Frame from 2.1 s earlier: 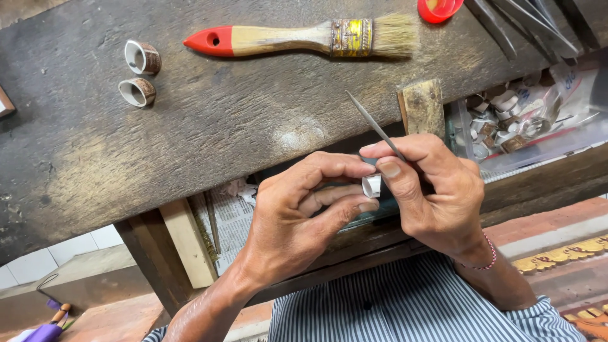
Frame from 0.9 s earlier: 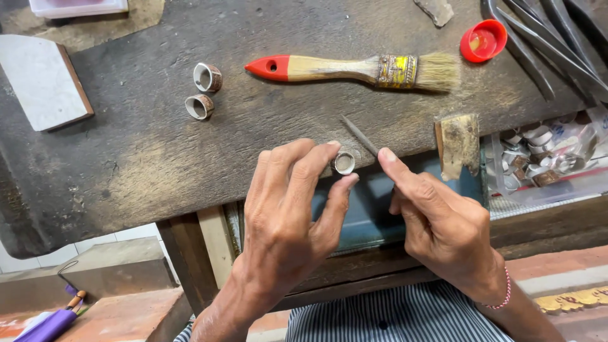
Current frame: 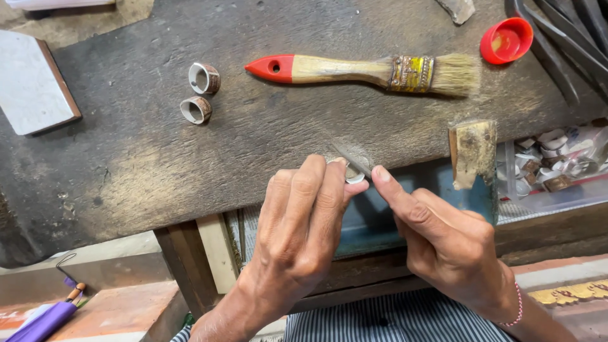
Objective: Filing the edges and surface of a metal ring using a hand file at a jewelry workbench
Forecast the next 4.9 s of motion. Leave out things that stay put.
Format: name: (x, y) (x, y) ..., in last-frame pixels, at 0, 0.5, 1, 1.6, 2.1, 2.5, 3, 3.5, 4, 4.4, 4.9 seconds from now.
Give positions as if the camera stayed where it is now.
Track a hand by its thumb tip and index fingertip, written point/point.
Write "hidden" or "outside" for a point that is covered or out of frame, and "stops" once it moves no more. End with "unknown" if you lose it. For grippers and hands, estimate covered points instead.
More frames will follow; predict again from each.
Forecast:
metal hand file with red handle: (367, 172) (367, 174) (374, 178) (369, 163) (388, 164) (372, 174) (362, 162) (374, 179) (364, 163) (374, 177) (367, 163)
left hand: (356, 182)/(340, 165) (354, 184)/(340, 166) (355, 181)/(342, 166) (361, 184)/(344, 166) (355, 183)/(342, 169) (355, 180)/(342, 169) (356, 180)/(345, 173) (357, 179)/(342, 170) (354, 177)/(343, 171) (353, 178)/(342, 173) (358, 177)/(344, 179)
right hand: (397, 205)/(380, 176) (407, 211)/(382, 179) (418, 216)/(392, 185) (417, 204)/(385, 171) (421, 207)/(406, 165) (409, 216)/(387, 181) (408, 198)/(380, 169) (415, 218)/(392, 186) (404, 205)/(383, 171) (414, 215)/(391, 184) (404, 204)/(383, 170)

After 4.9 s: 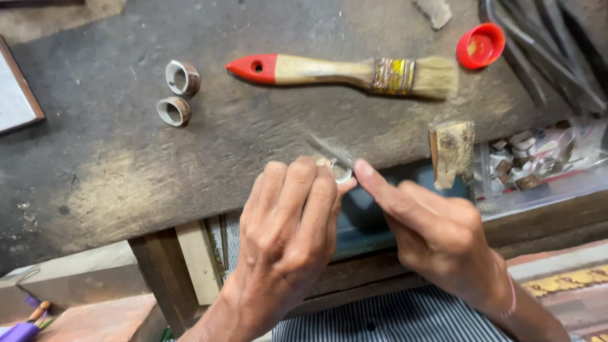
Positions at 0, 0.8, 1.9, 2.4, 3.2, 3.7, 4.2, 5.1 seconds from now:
metal hand file with red handle: (350, 163) (348, 161) (347, 160) (347, 163) (353, 170) (359, 176) stops
right hand: (388, 203)/(366, 170) (392, 194)/(364, 167) (389, 198)/(365, 166) (387, 201)/(366, 169) (392, 209)/(372, 174) (399, 212)/(376, 182) (398, 214)/(372, 184) (400, 212)/(377, 181)

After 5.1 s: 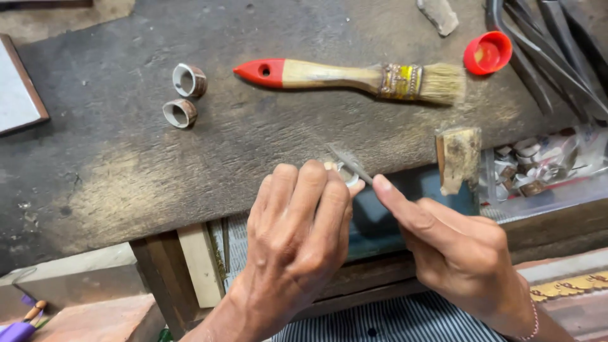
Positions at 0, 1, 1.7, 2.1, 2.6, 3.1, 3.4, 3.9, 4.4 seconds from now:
silver ring with brown patterned band: (348, 175) (350, 172) (349, 173) (350, 177) (378, 200) (385, 210) (389, 214) (368, 208) (359, 196)
metal hand file with red handle: (368, 179) (351, 158) (354, 163) (353, 156) (417, 197) (424, 209) (434, 207) (439, 208) (422, 202)
left hand: (353, 185)/(336, 192) (352, 183)/(338, 195) (353, 178)/(337, 195) (357, 188)/(337, 191) (381, 222)/(370, 199) (384, 236)/(386, 198) (387, 241)/(392, 199) (363, 215)/(361, 202) (361, 200)/(350, 186)
right hand: (407, 217)/(385, 186) (399, 194)/(372, 163) (397, 201)/(373, 170) (398, 198)/(374, 159) (402, 220)/(399, 204) (403, 229)/(408, 222) (406, 226)/(416, 218) (422, 222)/(422, 213) (435, 223)/(417, 201)

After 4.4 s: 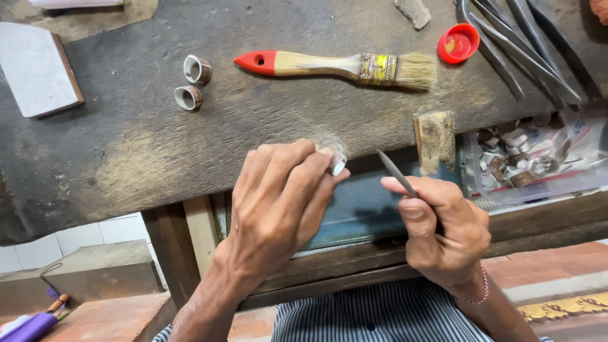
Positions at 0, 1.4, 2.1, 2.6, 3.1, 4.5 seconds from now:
silver ring with brown patterned band: (337, 165) (373, 215) (372, 211) (371, 213) (370, 214) (364, 203)
metal hand file with red handle: (405, 182) (428, 59) (439, 66) (447, 71) stops
wooden paintbrush with red tip: (335, 66) (335, 66) (343, 79) (466, 242) (502, 230) (504, 239)
left hand: (340, 171)/(329, 155) (380, 235)/(373, 212) (371, 232)/(376, 206) (354, 222)/(371, 203) (364, 226)/(382, 212) (360, 206)/(387, 206)
right hand: (413, 199)/(398, 181) (441, 68)/(438, 59) (345, 92)/(353, 74) (404, 233)/(420, 224) (450, 208)/(482, 207) (465, 209)/(498, 222)

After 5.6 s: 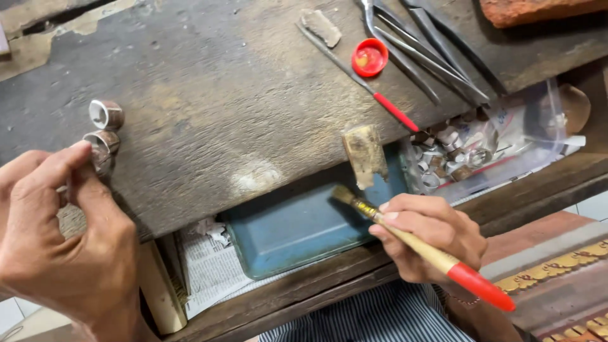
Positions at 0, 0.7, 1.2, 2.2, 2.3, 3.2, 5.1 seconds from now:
wooden paintbrush with red tip: (418, 246) (348, 309) (304, 321) (283, 216) (294, 240) outside hidden
left hand: (75, 161)/(77, 144) (289, 283)/(282, 274) (181, 207)/(190, 208) (168, 197)/(168, 221) (169, 202)/(166, 227) (208, 263)/(248, 279) (170, 196)/(172, 189)
right hand: (376, 228)/(386, 220) (343, 288)/(346, 285) (296, 286)/(287, 262) (240, 208)/(235, 194) (280, 217)/(257, 207) (311, 336)/(272, 281) (466, 184)/(487, 165)

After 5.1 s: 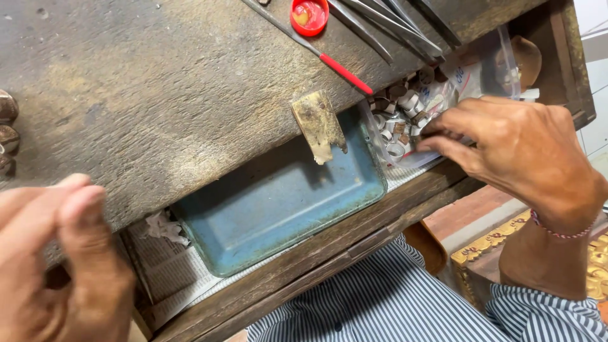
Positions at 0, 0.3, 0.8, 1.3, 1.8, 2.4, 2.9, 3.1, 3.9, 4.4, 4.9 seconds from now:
silver ring with brown patterned band: hidden (419, 133) (391, 179) (299, 199) (297, 196) (291, 198) stops
left hand: (83, 196)/(89, 188) (198, 190)/(186, 186) (309, 238)/(297, 196) (301, 225)/(286, 185) (299, 220)/(283, 184) (293, 217)/(277, 187) (291, 219)/(275, 187) (290, 218)/(274, 186) (287, 220)/(276, 188) (289, 221)/(274, 186) (289, 222)/(274, 192)
right hand: (426, 149)/(444, 128) (430, 137)/(442, 123) (399, 168)/(394, 156) (313, 195)/(305, 183) (313, 190)/(308, 177) (308, 203)/(302, 179) (305, 202)/(301, 179) (303, 204)/(300, 178) (300, 204)/(297, 180) (301, 201)/(298, 184) (305, 200)/(296, 184)

